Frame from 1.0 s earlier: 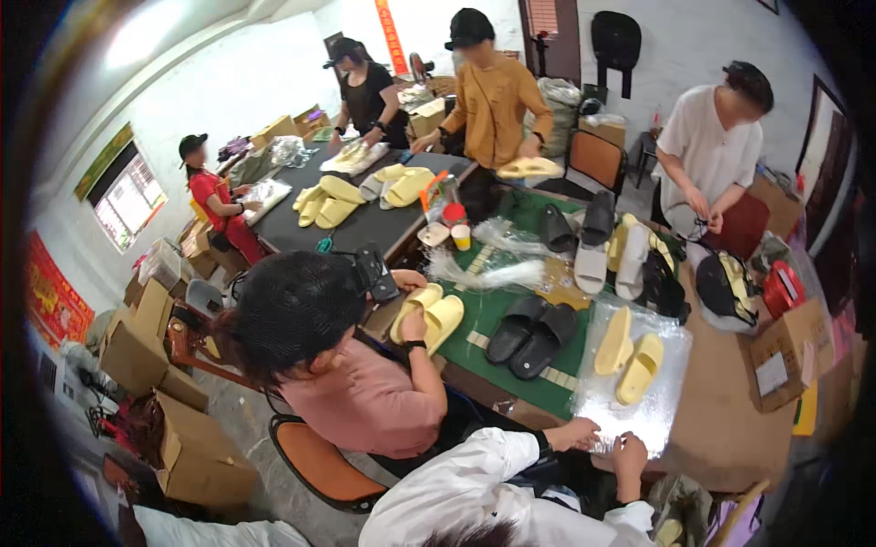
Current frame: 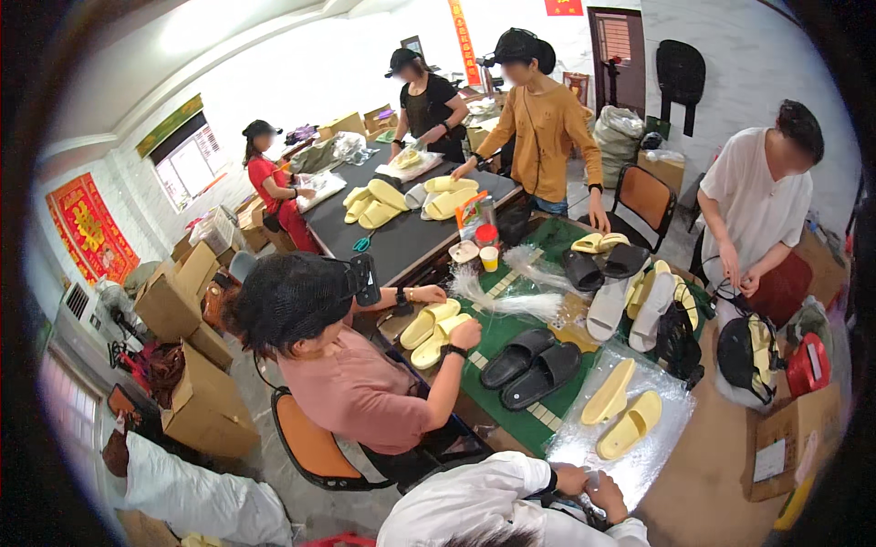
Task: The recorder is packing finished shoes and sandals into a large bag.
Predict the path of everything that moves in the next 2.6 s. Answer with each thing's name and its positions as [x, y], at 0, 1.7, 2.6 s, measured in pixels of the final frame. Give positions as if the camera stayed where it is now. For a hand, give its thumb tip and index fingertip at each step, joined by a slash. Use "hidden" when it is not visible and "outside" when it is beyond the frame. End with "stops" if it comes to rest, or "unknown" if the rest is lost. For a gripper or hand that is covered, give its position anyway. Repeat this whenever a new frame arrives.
clear plastic bag: [620, 428] [610, 435] [634, 415]
left hand: [581, 487]/[586, 480] [585, 436]/[601, 433] [603, 439]/[608, 422]
right hand: [583, 488]/[598, 474] [573, 490]/[577, 484] [623, 465]/[625, 450]

